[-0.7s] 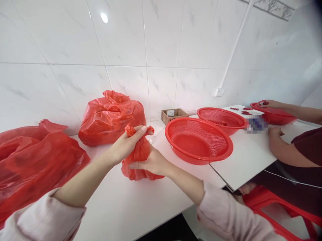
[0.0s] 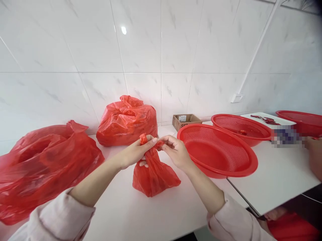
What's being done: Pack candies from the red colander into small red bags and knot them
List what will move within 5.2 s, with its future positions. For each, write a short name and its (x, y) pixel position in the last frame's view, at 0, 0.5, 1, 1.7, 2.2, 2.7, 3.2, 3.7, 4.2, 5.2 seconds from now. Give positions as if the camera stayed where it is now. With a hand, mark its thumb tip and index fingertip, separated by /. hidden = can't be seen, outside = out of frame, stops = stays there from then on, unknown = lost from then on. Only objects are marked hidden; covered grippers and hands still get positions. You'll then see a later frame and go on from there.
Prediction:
small red plastic bag: (153, 174) (152, 178) (152, 185) (147, 187) (149, 182) (155, 183) (157, 195) (155, 197) (156, 194) (156, 217)
left hand: (160, 138)/(157, 149) (158, 159)/(160, 161) (146, 155)/(155, 151) (142, 162)/(148, 156) (126, 195)/(132, 193) (140, 190)/(148, 189) (148, 193)/(152, 192) (149, 196)/(153, 193) (129, 190)/(128, 209) (161, 180)/(160, 194)
right hand: (160, 143)/(158, 141) (163, 145)/(157, 138) (159, 155)/(159, 157) (154, 159)/(151, 152) (160, 146)/(162, 157) (161, 148)/(161, 157) (165, 165)/(167, 173) (163, 170)/(166, 177) (174, 155)/(177, 170) (154, 156)/(154, 164)

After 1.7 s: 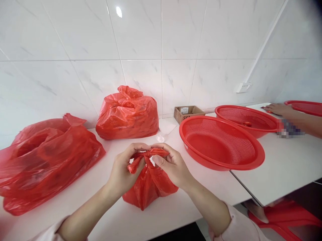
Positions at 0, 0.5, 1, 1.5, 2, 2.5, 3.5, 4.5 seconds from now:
small red plastic bag: (149, 182) (151, 176) (157, 177) (159, 187) (158, 189) (159, 188) (159, 212) (154, 183)
left hand: (143, 156)/(149, 150) (127, 190)/(134, 187) (142, 184)/(150, 182) (150, 186)/(155, 185) (151, 188)/(156, 185) (131, 184)/(131, 202) (163, 175)/(163, 189) (154, 171)/(146, 167)
right hand: (156, 153)/(153, 146) (162, 140)/(164, 150) (163, 141)/(163, 150) (167, 158)/(169, 165) (165, 163)/(169, 169) (177, 149)/(180, 164) (156, 150)/(156, 158) (161, 166)/(156, 162)

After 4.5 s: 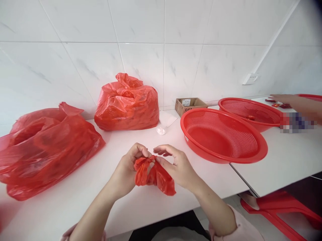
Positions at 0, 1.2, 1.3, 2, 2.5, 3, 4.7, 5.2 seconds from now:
small red plastic bag: (153, 174) (153, 180) (153, 181) (155, 180) (158, 181) (165, 164) hidden hidden
left hand: (154, 163)/(146, 159) (153, 161)/(160, 159) (150, 158)/(157, 156) (163, 150)/(161, 158) (157, 161)/(165, 163) (170, 173)/(158, 145) unknown
right hand: (161, 158)/(156, 154) (163, 164)/(162, 166) (165, 166)/(164, 168) (164, 165)/(162, 157) (154, 164)/(153, 174) (167, 150)/(170, 160) unknown

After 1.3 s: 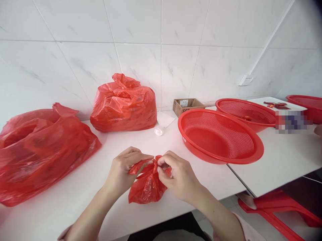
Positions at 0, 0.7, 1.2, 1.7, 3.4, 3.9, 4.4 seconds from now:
small red plastic bag: (148, 184) (151, 183) (153, 184) (161, 165) hidden hidden hidden
left hand: (146, 160)/(153, 158) (159, 151)/(157, 160) (152, 164)/(159, 166) (166, 175)/(155, 147) unknown
right hand: (161, 168)/(160, 170) (160, 167)/(158, 159) (150, 166)/(148, 176) (164, 151)/(167, 161) unknown

